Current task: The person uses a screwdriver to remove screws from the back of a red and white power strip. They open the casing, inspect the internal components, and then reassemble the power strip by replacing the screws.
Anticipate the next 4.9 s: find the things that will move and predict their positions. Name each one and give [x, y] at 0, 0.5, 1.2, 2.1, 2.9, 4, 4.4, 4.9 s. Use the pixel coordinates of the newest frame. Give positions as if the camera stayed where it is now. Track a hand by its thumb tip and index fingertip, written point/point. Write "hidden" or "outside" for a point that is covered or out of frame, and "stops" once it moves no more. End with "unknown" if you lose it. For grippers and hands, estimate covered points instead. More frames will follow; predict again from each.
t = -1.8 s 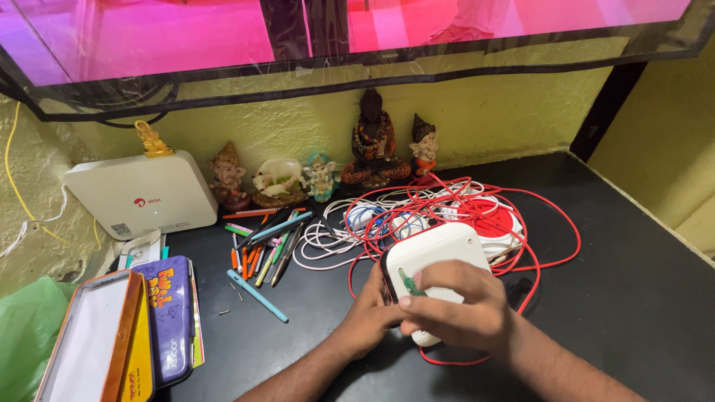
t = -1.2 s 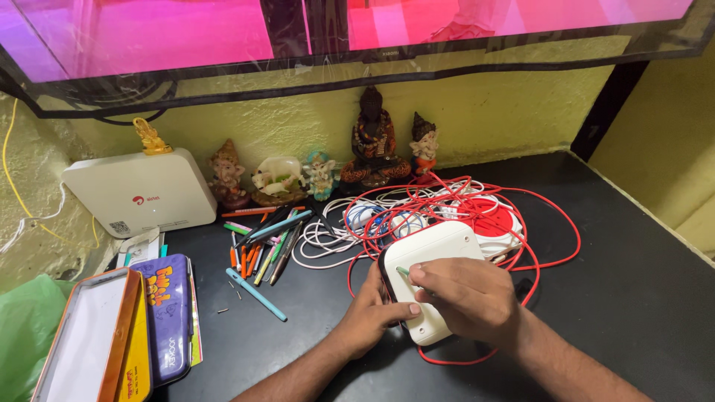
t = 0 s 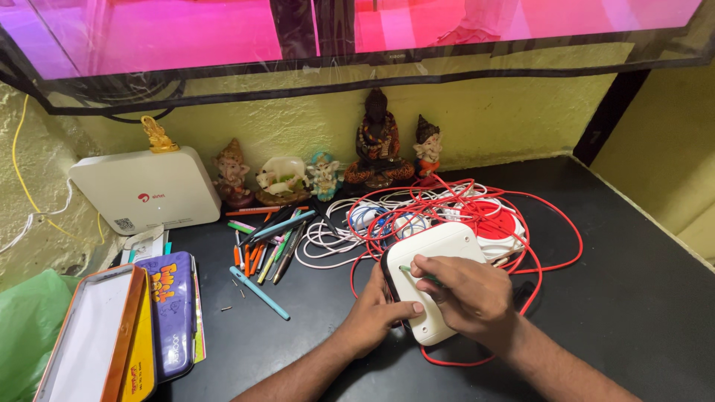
right hand: [418, 281]/[419, 257] [420, 280]/[417, 239] [425, 283]/[421, 246] [417, 284]/[427, 252] [424, 288]/[413, 263] [415, 292]/[417, 262] [409, 306]/[407, 280] [418, 291]/[409, 275]

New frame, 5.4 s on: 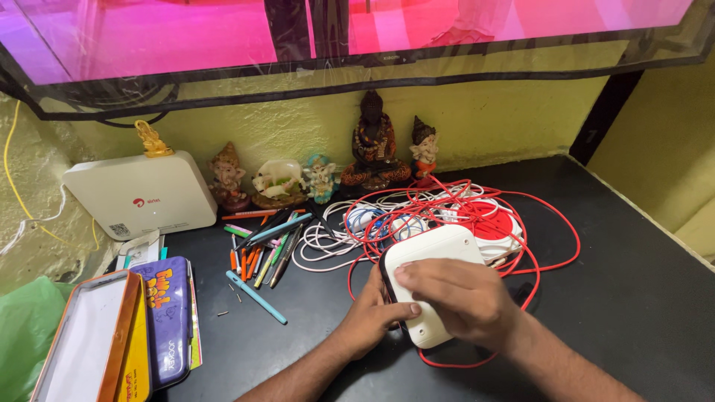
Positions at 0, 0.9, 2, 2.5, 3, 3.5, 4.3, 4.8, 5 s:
green-handled screwdriver: hidden hidden [408, 272] [414, 270] [475, 301] [500, 231] [441, 279] [454, 270] [455, 269]
red and white power strip casing: [435, 284] [437, 283] [434, 282] [433, 280] [435, 283] [419, 264] [419, 258] [424, 254] [425, 253]
black plastic casing strip: [384, 279] [386, 281] [384, 279] [384, 277] [385, 279] [365, 272] [395, 293] [410, 286] [412, 282]
left hand: [415, 310]/[402, 258] [415, 309]/[402, 255] [414, 307]/[400, 257] [416, 306]/[401, 257] [415, 309]/[401, 254] [401, 300]/[381, 247] [420, 323]/[398, 265] [409, 312]/[404, 287] [412, 313]/[402, 289]
right hand: [416, 296]/[407, 273] [421, 302]/[403, 269] [420, 289]/[412, 263] [420, 282]/[421, 265] [452, 319]/[461, 313] [485, 224]/[477, 215] [409, 318]/[451, 198] [427, 312]/[450, 195] [425, 307]/[443, 198]

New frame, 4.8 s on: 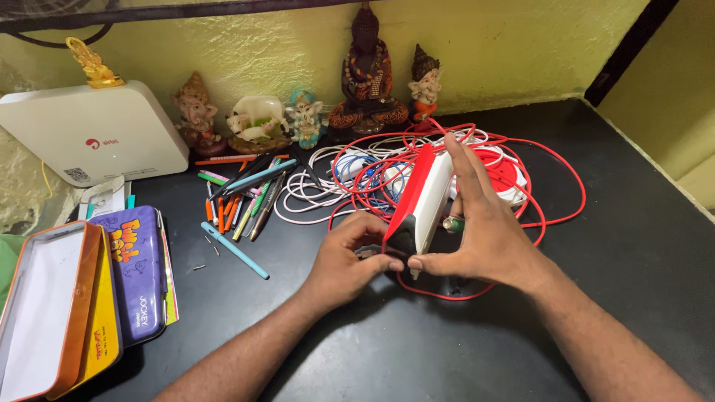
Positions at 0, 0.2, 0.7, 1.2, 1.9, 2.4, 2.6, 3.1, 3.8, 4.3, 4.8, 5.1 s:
green-handled screwdriver: [451, 224] [453, 223] [444, 246] [446, 249] [432, 246] [431, 242] [433, 242] [441, 236] [442, 231] [449, 225] stops
red and white power strip casing: [419, 205] [420, 204] [405, 233] [403, 243] [400, 236] [399, 235] [401, 241] [405, 235] stops
black plastic casing strip: [401, 240] [404, 236] [406, 276] [407, 284] [406, 276] [407, 272] [413, 281] [424, 269] [422, 271] [419, 263] [417, 262] [409, 267]
left hand: [399, 267]/[395, 240] [401, 268]/[392, 242] [411, 315]/[378, 177] [407, 317]/[381, 178] [409, 310]/[379, 179] [411, 308]/[379, 177] [411, 317]/[382, 182] [411, 306]/[374, 179] [409, 304]/[375, 181] [407, 294]/[378, 180] [404, 298]/[366, 176] [399, 297]/[369, 179]
right hand: [418, 268]/[454, 137] [416, 263]/[446, 141] [424, 300]/[412, 173] [430, 309]/[412, 173] [419, 310]/[410, 174] [420, 302]/[405, 179] [427, 307]/[402, 185] [434, 297]/[407, 183] [435, 296]/[409, 179] [435, 287]/[413, 173] [432, 290]/[416, 168] [425, 293]/[415, 169]

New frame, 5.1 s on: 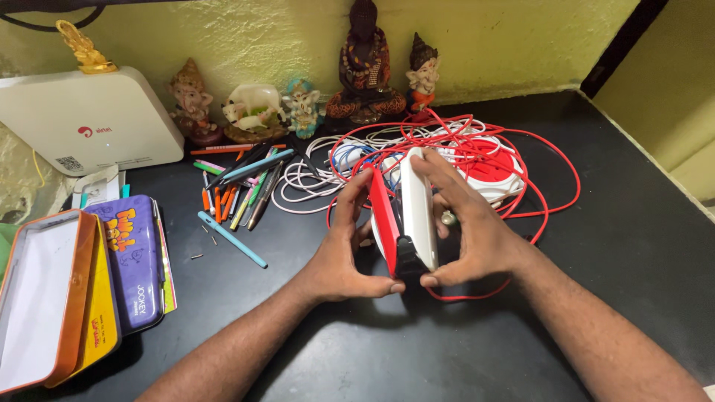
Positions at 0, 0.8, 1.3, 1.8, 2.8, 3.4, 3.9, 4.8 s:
green-handled screwdriver: [448, 218] [427, 226] [426, 232] [427, 229] [419, 225] [425, 222] [425, 224] [453, 201]
red and white power strip casing: [402, 220] [396, 231] [395, 229] [395, 240] [395, 242] [398, 240] [393, 237] [392, 216]
black plastic casing strip: [408, 258] [388, 269] [384, 272] [391, 274] [392, 277] [395, 277] [389, 276] [367, 262]
left hand: [398, 288]/[367, 169] [404, 302]/[377, 180] [402, 301]/[380, 175] [406, 298]/[371, 171] [404, 305]/[379, 178] [406, 303]/[378, 174] [395, 298]/[372, 173] [368, 257]/[341, 156]
right hand: [423, 284]/[415, 159] [412, 297]/[400, 167] [418, 298]/[403, 173] [413, 296]/[402, 171] [408, 307]/[403, 173] [408, 300]/[407, 167] [406, 302]/[403, 165] [418, 238]/[421, 162]

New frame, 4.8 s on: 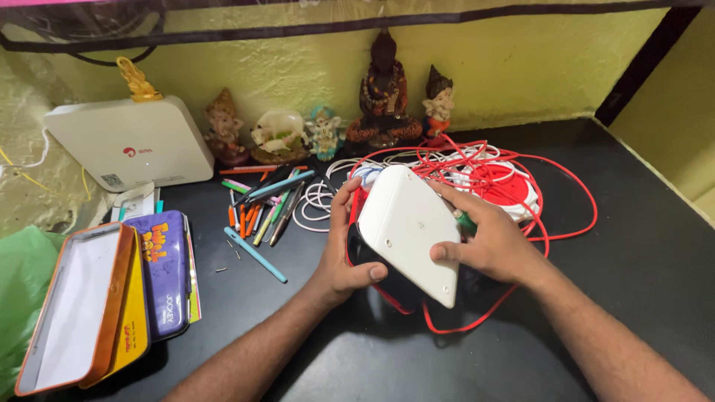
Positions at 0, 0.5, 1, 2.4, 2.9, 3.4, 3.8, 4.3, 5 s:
green-handled screwdriver: [465, 222] [459, 223] [443, 239] hidden [502, 200] [450, 242] [453, 255] [468, 281] [447, 254]
red and white power strip casing: [407, 236] [397, 242] [412, 248] [429, 270] [398, 231] [409, 236] [409, 229] [407, 231] [396, 213]
round white and black socket reel: hidden hidden hidden [442, 274] [412, 242] [429, 246] [442, 240] [435, 238] [418, 226]
black plastic casing strip: [382, 279] [378, 276] [404, 280] [482, 257] [429, 176] hidden hidden hidden [404, 187]
left hand: [384, 273]/[359, 179] [367, 256]/[380, 186] [413, 305]/[386, 198] [412, 269]/[397, 209] [391, 233]/[364, 206] [390, 244]/[374, 203] [389, 242]/[373, 200] [379, 232]/[375, 214] [392, 241]/[349, 188]
right hand: [431, 258]/[434, 185] [430, 246]/[426, 191] [426, 314]/[424, 184] [500, 246]/[419, 211] [465, 199]/[463, 180] [422, 246]/[427, 210] [417, 268]/[415, 217] [446, 271]/[423, 233] [433, 250]/[441, 238]

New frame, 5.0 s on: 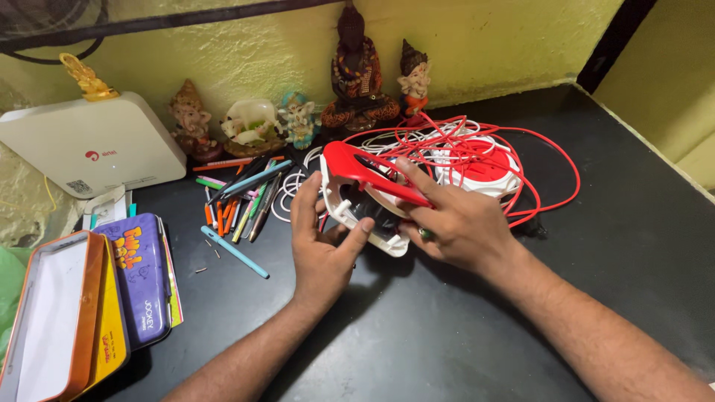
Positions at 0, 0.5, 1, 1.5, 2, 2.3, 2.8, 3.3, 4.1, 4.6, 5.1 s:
green-handled screwdriver: [426, 233] [444, 238] [453, 266] [463, 273] [449, 219] [447, 222] [457, 198] [454, 202] [427, 237] [444, 262] [447, 269]
red and white power strip casing: [371, 195] [376, 197] [363, 192] [326, 193] [329, 197] [340, 208] [337, 195] [339, 196] [391, 244] [392, 256] [394, 261]
round white and black socket reel: [381, 208] [386, 214] [382, 240] [400, 258] [421, 265] stops
black plastic casing strip: [378, 168] [384, 169] [380, 176] hidden hidden hidden hidden hidden [519, 234] stops
left hand: [368, 225]/[321, 173] [354, 218]/[317, 172] [323, 208]/[303, 182] [299, 187]/[273, 179] [297, 190]/[290, 180] [296, 185]/[332, 175] [309, 192]/[287, 183] [302, 196]/[284, 183] [397, 295]/[397, 241] [393, 323]/[365, 196] [400, 330]/[359, 197]
right hand: [411, 230]/[419, 217] [415, 223]/[417, 211] [434, 243]/[429, 239] [446, 264]/[444, 254] [427, 201]/[419, 184] [424, 198]/[414, 188] [439, 184]/[435, 177] [432, 193]/[434, 184] [409, 306]/[416, 154] [431, 321]/[417, 172] [426, 335]/[416, 198]

